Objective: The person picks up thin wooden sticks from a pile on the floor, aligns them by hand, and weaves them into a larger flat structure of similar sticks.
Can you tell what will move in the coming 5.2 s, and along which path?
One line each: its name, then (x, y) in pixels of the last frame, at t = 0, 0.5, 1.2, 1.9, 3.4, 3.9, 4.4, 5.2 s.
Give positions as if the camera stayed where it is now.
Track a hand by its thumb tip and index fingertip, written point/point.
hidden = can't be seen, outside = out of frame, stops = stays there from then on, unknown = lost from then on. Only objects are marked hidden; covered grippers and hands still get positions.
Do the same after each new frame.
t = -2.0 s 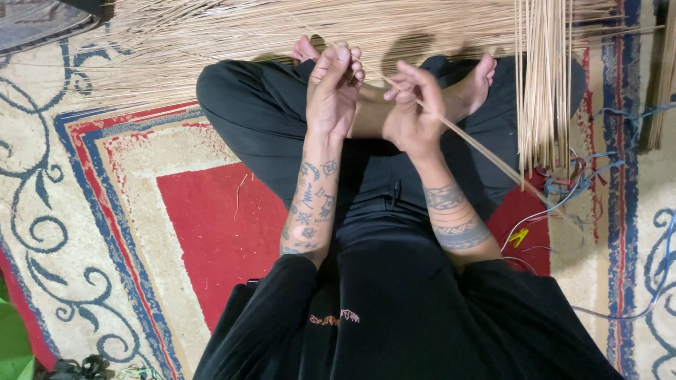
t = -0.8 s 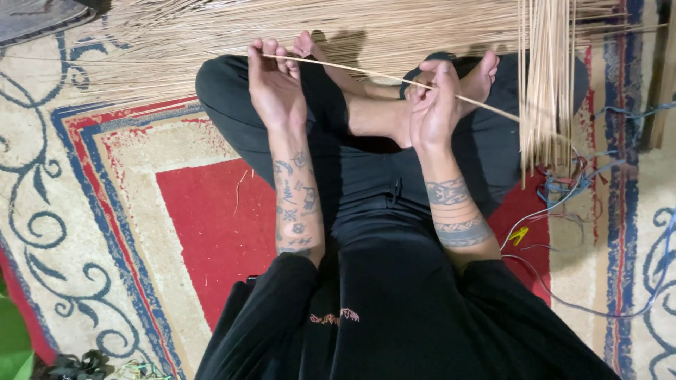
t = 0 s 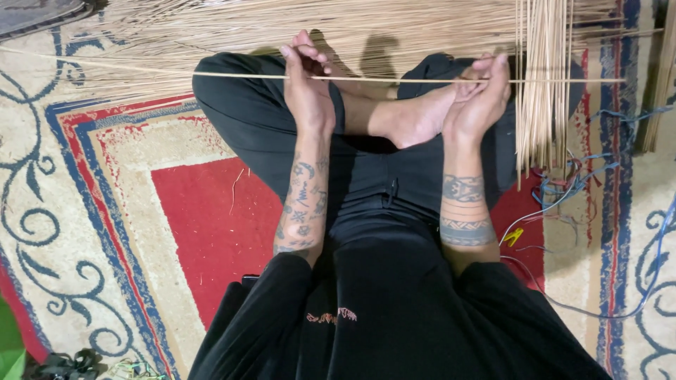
thin wooden stick: (354, 79) (269, 83) (471, 60) (527, 78) hidden hidden hidden hidden
thin wooden stick: hidden hidden hidden hidden hidden (362, 38) (348, 38) (353, 64)
left hand: (282, 50)/(311, 55) (279, 55)/(308, 60) (372, 59)/(362, 39) (372, 59)/(364, 48) (348, 42)/(359, 33) (335, 31)/(322, 36) (281, 30)/(287, 36) (384, 53)/(387, 52)
right hand: (502, 61)/(479, 67) (437, 67)/(471, 40) (467, 84)/(469, 59) (548, 109)/(540, 81) (436, 37)/(424, 29) (414, 45)/(400, 39) (426, 47)/(411, 39) (407, 44)/(401, 56)

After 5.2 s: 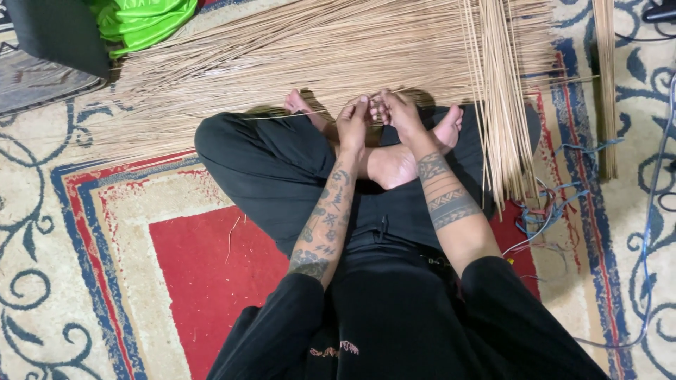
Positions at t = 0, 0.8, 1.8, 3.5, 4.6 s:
thin wooden stick: (338, 109) (319, 104) (260, 116) (204, 120) (275, 127)
left hand: (364, 98)/(367, 97) (285, 100)/(290, 89) (136, 108)/(134, 100) outside (277, 122)/(276, 110)
right hand: (384, 89)/(380, 99) (361, 96)/(359, 100) (384, 92)/(384, 96) (394, 94)/(387, 94) (308, 108)/(299, 107)

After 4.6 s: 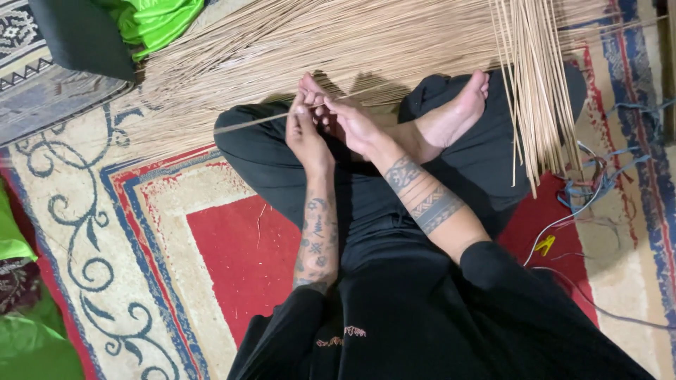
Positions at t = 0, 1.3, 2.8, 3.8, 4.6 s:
thin wooden stick: (290, 114) (229, 137) (519, 14) (472, 42) (473, 28)
left hand: (292, 108)/(291, 95) (311, 96)/(316, 88) (366, 81)/(363, 71) (363, 89)/(362, 83) (368, 84)/(362, 81)
right hand: (324, 89)/(314, 90) (453, 60)/(412, 54) (547, 88)/(551, 63) (468, 32)/(452, 27) (452, 42)/(451, 22)

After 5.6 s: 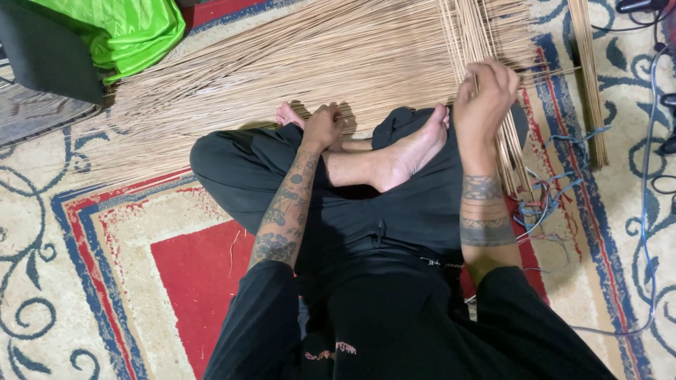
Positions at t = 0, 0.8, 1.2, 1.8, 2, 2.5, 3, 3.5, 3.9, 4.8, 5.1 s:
thin wooden stick: hidden hidden hidden (309, 71) (327, 86) (344, 53) (373, 45) (438, 38) (436, 35) (477, 105) (445, 64)
left hand: (346, 119)/(341, 116) (329, 121)/(332, 109) (329, 122)/(330, 107) (317, 97)/(306, 95) (317, 95)/(302, 84) (335, 94)/(323, 71) (308, 105)/(312, 106) (288, 98)/(287, 99) (282, 92)/(285, 84) (323, 110)/(328, 97) (256, 73)/(258, 65)
right hand: (463, 76)/(463, 67) (357, 113)/(355, 114) (361, 112)/(358, 115) (375, 89)/(379, 87) (352, 100)/(352, 97) (350, 54)/(347, 47) (455, 30)/(466, 9) (410, 48)/(413, 37) (436, 51)/(432, 32) (380, 103)/(376, 99) (432, 63)/(420, 61)

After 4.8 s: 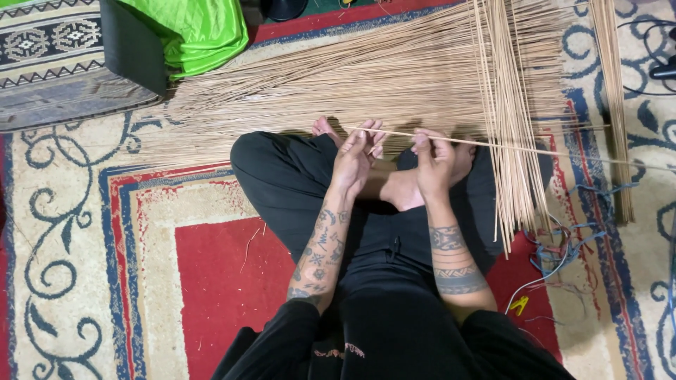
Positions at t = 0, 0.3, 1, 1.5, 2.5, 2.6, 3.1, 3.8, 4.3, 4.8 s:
thin wooden stick: (512, 149) (486, 107) (479, 117) (516, 123) (512, 127) (511, 128) (519, 126) (511, 128) (544, 158) (540, 130)
left hand: (365, 133)/(371, 122) (311, 92)/(313, 86) (372, 105)/(371, 101) (361, 99)/(365, 95) (394, 116)/(397, 109) (385, 113)/(389, 109) (396, 114)/(396, 106) (375, 106)/(378, 102) (408, 112)/(407, 113) (400, 112)/(398, 109)
right hand: (419, 134)/(416, 130) (475, 104)/(464, 102) (455, 114)/(446, 108) (449, 112)/(443, 104) (448, 119)/(441, 114) (450, 118)/(444, 113) (437, 115)/(431, 111) (451, 114)/(445, 114) (421, 117)/(421, 116) (438, 113)/(434, 116)

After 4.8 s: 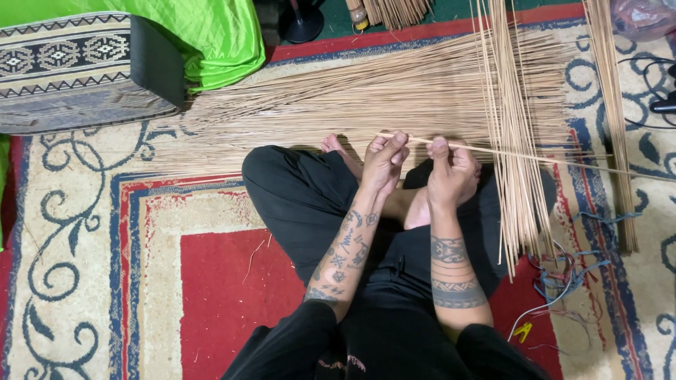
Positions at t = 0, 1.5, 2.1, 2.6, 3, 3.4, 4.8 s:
thin wooden stick: (537, 158) (538, 151) (555, 100) (553, 79) (554, 101) (544, 142) (547, 136)
left hand: (402, 134)/(401, 132) (404, 136)/(403, 129) (425, 153)/(430, 150) (424, 155)/(428, 147) (427, 159)/(431, 149) (402, 141)/(401, 135) (404, 140)/(406, 155)
right hand: (439, 138)/(435, 140) (444, 138)/(440, 133) (439, 134)/(439, 135) (439, 134)/(436, 129) (438, 137)/(446, 148) (450, 135)/(450, 134) (432, 141)/(431, 133)

